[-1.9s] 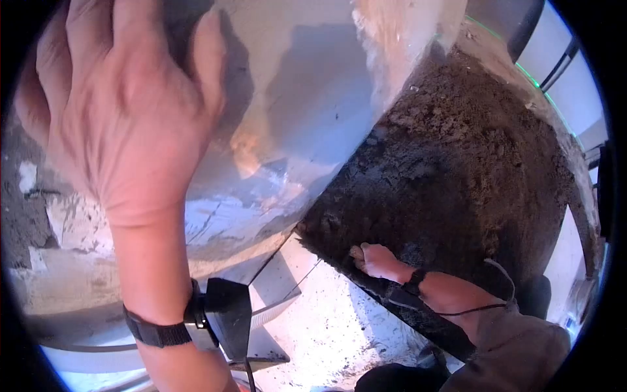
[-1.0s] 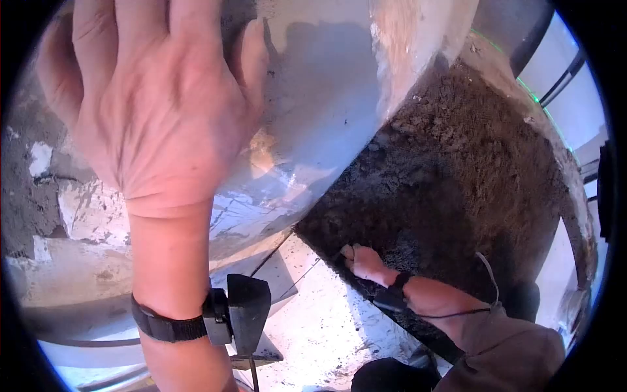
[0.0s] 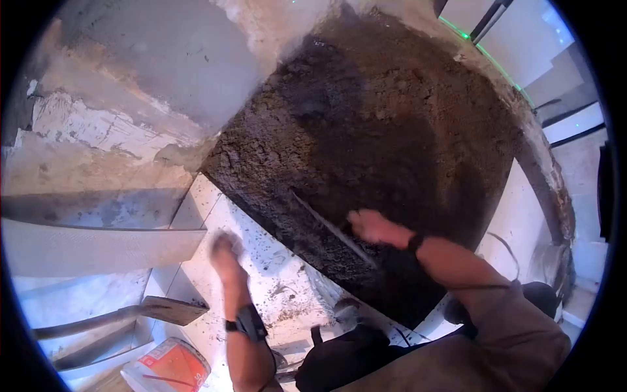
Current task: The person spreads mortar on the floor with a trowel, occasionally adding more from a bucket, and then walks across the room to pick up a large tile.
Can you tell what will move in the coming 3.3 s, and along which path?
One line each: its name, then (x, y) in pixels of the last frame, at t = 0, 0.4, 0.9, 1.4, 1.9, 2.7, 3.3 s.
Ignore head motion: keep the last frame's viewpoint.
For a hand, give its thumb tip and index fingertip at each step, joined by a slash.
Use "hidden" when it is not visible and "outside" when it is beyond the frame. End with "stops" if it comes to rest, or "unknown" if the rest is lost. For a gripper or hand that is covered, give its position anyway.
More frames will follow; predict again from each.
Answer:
notched steel trowel with wooden handle: (340, 228) (394, 184) (443, 152) (409, 89) (409, 55) (437, 38) (374, 55)
left hand: (221, 234)/(220, 230) (250, 233)/(243, 224) unknown
right hand: (354, 223)/(359, 223) (432, 214)/(433, 201) (463, 164)/(462, 162) (430, 97)/(430, 95) (420, 73)/(420, 71) (431, 45)/(433, 44) (378, 56)/(378, 57)

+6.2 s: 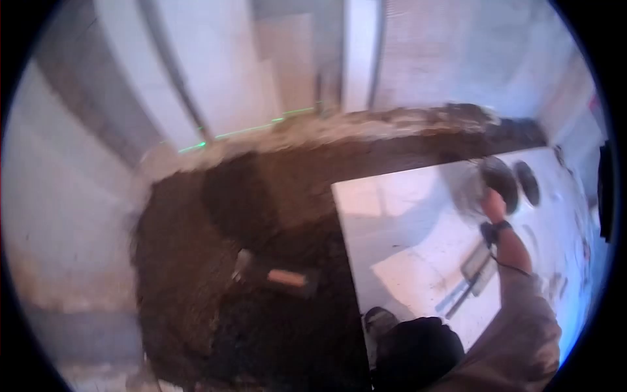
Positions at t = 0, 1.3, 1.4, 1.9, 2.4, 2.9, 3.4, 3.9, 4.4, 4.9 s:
notched steel trowel with wooden handle: (279, 276) (262, 278) (257, 272) (235, 317) (177, 377) (263, 333) (226, 350) outside (216, 323) (187, 323)

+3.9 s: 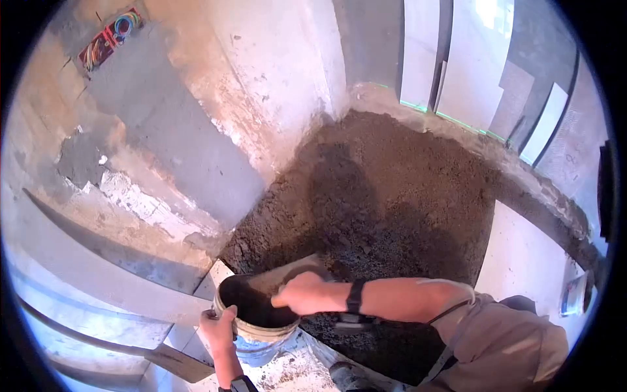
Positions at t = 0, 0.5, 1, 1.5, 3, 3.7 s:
notched steel trowel with wooden handle: (288, 278) (378, 237) (333, 224) (273, 272) (252, 286) (385, 193)
mortar-stained bucket with yellowish rim: (258, 316) (244, 310) (241, 315) (251, 316) (243, 329) (228, 357)
left hand: (231, 308)/(218, 312) (211, 304)/(209, 313) (210, 313)/(204, 317) (217, 311)/(206, 315) (206, 332)/(204, 333) (182, 384)/(188, 382)
right hand: (299, 299)/(289, 299) (378, 244)/(380, 243) (328, 231)/(334, 228) (289, 288)/(280, 289) (277, 300)/(274, 299) (386, 223)/(382, 215)

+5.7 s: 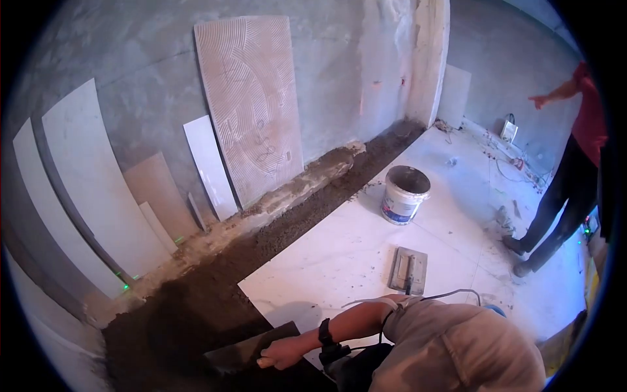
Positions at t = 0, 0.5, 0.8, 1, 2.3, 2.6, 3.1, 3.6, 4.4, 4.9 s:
notched steel trowel with wooden handle: hidden hidden hidden outside (217, 298) (198, 321) (211, 275) (149, 324) (118, 327) outside

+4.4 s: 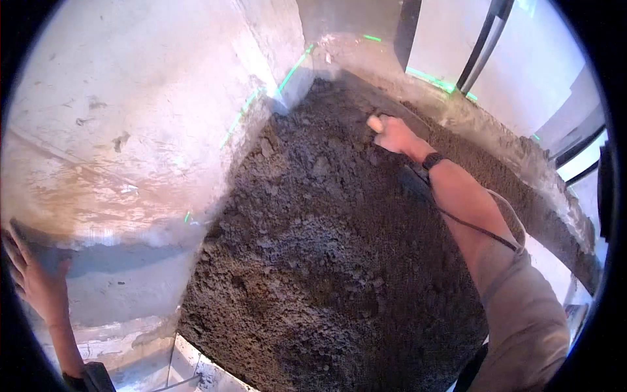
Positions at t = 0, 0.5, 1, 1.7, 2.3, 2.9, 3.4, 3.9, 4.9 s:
notched steel trowel with wooden handle: (382, 108) (355, 265) (302, 154) (295, 153) (303, 171) (358, 93) (321, 191) (434, 220) hidden
right hand: (378, 138)/(379, 128) (375, 300)/(371, 288) (309, 190)/(299, 182) (286, 180)/(277, 172) (305, 204)/(315, 201) (368, 119)/(369, 111) (349, 219)/(338, 218) (451, 257)/(444, 253) unknown

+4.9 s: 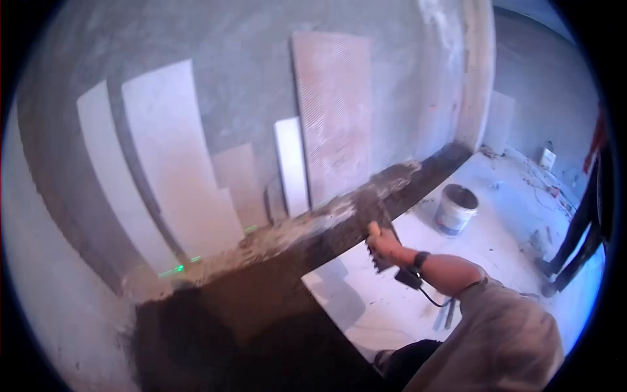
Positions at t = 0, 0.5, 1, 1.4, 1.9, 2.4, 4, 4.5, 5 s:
notched steel trowel with wooden handle: hidden hidden (405, 177) (364, 273) (336, 294) (311, 310) hidden hidden (216, 325)

